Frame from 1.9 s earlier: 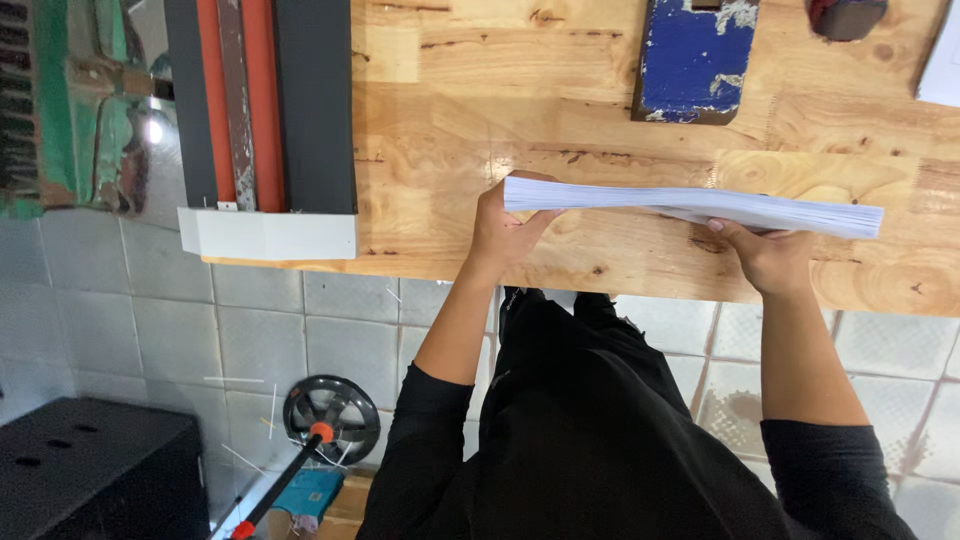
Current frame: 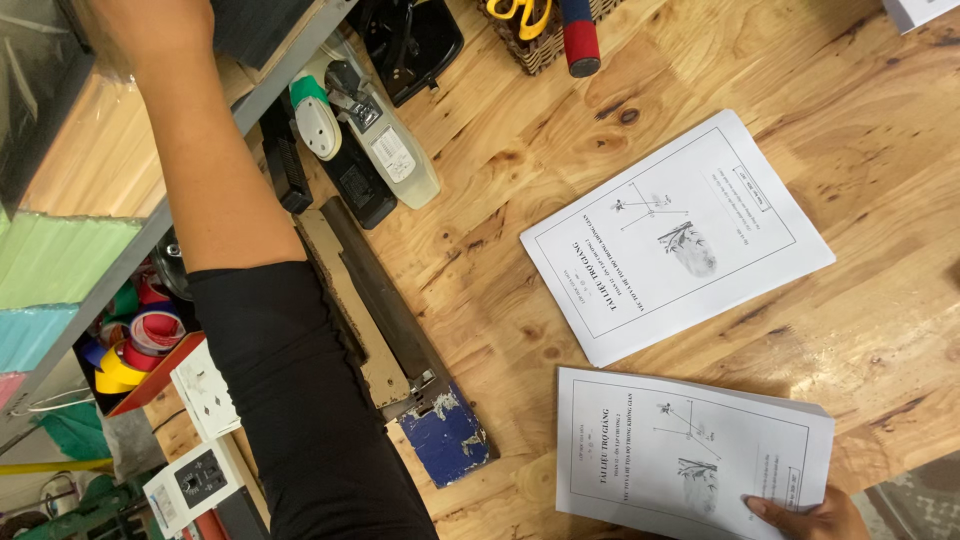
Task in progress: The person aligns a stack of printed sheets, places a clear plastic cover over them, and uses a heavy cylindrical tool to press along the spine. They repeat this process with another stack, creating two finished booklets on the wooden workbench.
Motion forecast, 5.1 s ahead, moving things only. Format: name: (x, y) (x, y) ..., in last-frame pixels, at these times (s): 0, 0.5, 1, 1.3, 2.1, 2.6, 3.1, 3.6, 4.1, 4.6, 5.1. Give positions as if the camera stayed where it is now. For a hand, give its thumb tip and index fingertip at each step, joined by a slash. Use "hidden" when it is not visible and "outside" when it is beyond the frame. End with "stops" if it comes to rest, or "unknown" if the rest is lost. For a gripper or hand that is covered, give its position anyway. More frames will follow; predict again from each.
stack of white printed sheets: (690, 457) (688, 463) (647, 472) (661, 473) (674, 504) (656, 498) outside (514, 526) (540, 509) outside outside
clear plastic cover sheet: hidden hidden hidden outside (548, 530) (642, 511) outside outside (547, 523) outside outside
right hand: (754, 500)/(760, 480) (750, 509)/(756, 483) (705, 513)/(720, 500) (688, 518)/(705, 497) outside outside/(758, 520) outside/(683, 500) (602, 513)/(603, 499) (602, 512)/(601, 478) outside outside

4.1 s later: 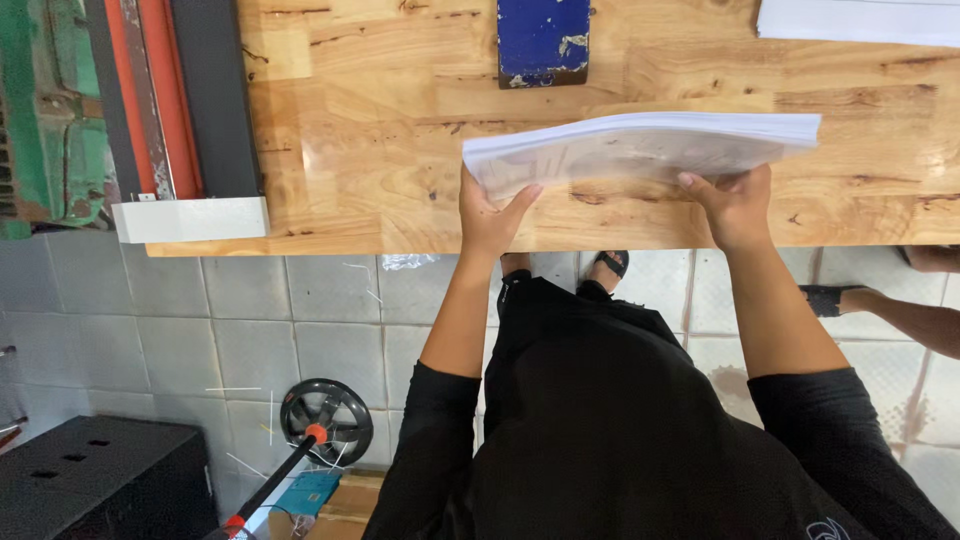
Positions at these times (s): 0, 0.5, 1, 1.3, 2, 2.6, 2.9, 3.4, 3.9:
stack of white printed sheets: (638, 144) (601, 157) (545, 129) (541, 141) (469, 166) (509, 143) (544, 139) (568, 163) (543, 160)
clear plastic cover sheet: (634, 162) (588, 178) (543, 143) (538, 154) (465, 201) (505, 151) (540, 156) (563, 174) hidden
left hand: (531, 182)/(504, 154) (531, 183)/(520, 164) (456, 182)/(434, 114) (471, 176)/(450, 144) (471, 186)/(460, 163) (437, 164)/(429, 140) (457, 174)/(435, 145) (464, 181)/(449, 156) (455, 179)/(425, 151)
right hand: (684, 177)/(704, 142) (601, 193)/(603, 114) (597, 157)/(604, 143) (580, 180)/(595, 150) (511, 173)/(496, 159) (594, 164)/(600, 154) (606, 179)/(630, 153) (611, 179)/(642, 152) (621, 162)/(682, 130)

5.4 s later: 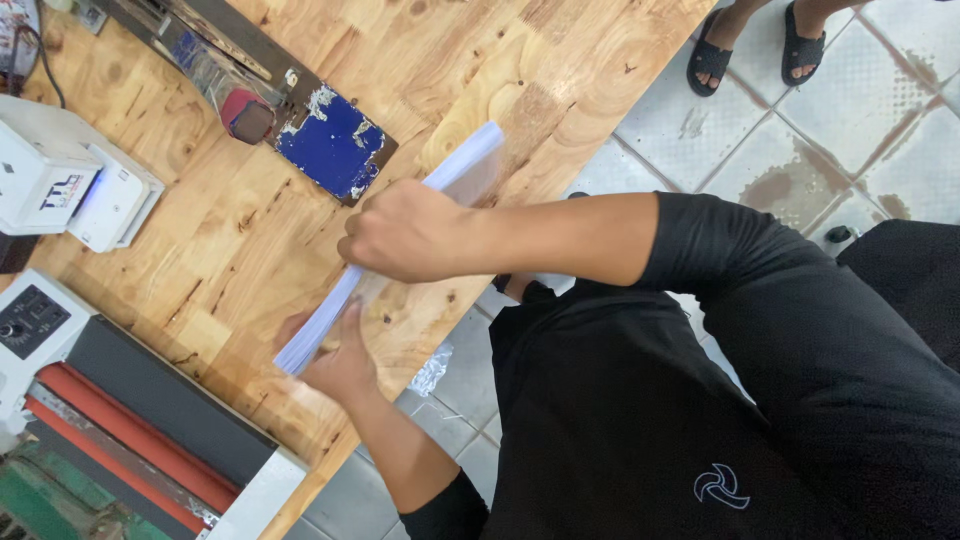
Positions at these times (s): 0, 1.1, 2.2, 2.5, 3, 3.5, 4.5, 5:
stack of white printed sheets: (353, 278) (326, 186) (361, 186) (326, 235) (373, 165) (408, 190) (401, 169) (401, 112)
clear plastic cover sheet: (367, 288) (341, 197) (379, 197) (343, 240) (384, 179) (416, 209) (411, 191) (420, 147)
left hand: (350, 310)/(294, 320) (412, 240)/(342, 240) (439, 217)/(332, 243) (446, 216)/(332, 246) (442, 223)/(333, 250) (393, 260)/(332, 255) (380, 192)/(348, 169) (297, 173)/(272, 132)
right hand: (378, 255)/(377, 248) (409, 234)/(406, 167) unknown

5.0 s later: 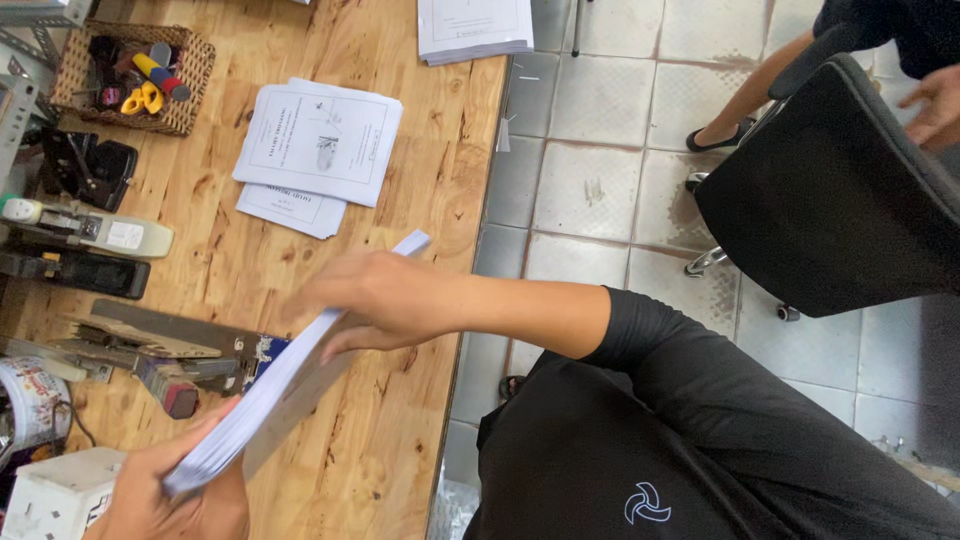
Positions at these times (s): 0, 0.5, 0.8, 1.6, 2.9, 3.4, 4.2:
stack of white printed sheets: (293, 375) (324, 426) (334, 430) (320, 458) (347, 430) (356, 436) (340, 460)
clear plastic cover sheet: (307, 390) (337, 436) (345, 439) (324, 464) (352, 433) (360, 440) (343, 466)
left hand: (238, 426)/(223, 406) (293, 521)/(277, 537) (322, 514)/(305, 522) (322, 523)/(282, 535) (329, 515)/(307, 523) (330, 517)/(313, 530) (337, 520)/(299, 534)
right hand: (330, 348)/(291, 300) (385, 382)/(374, 374) (382, 392)/(370, 379) (363, 392)/(352, 349) (380, 371)/(369, 348) (387, 372)/(376, 344) (381, 383)/(367, 354)

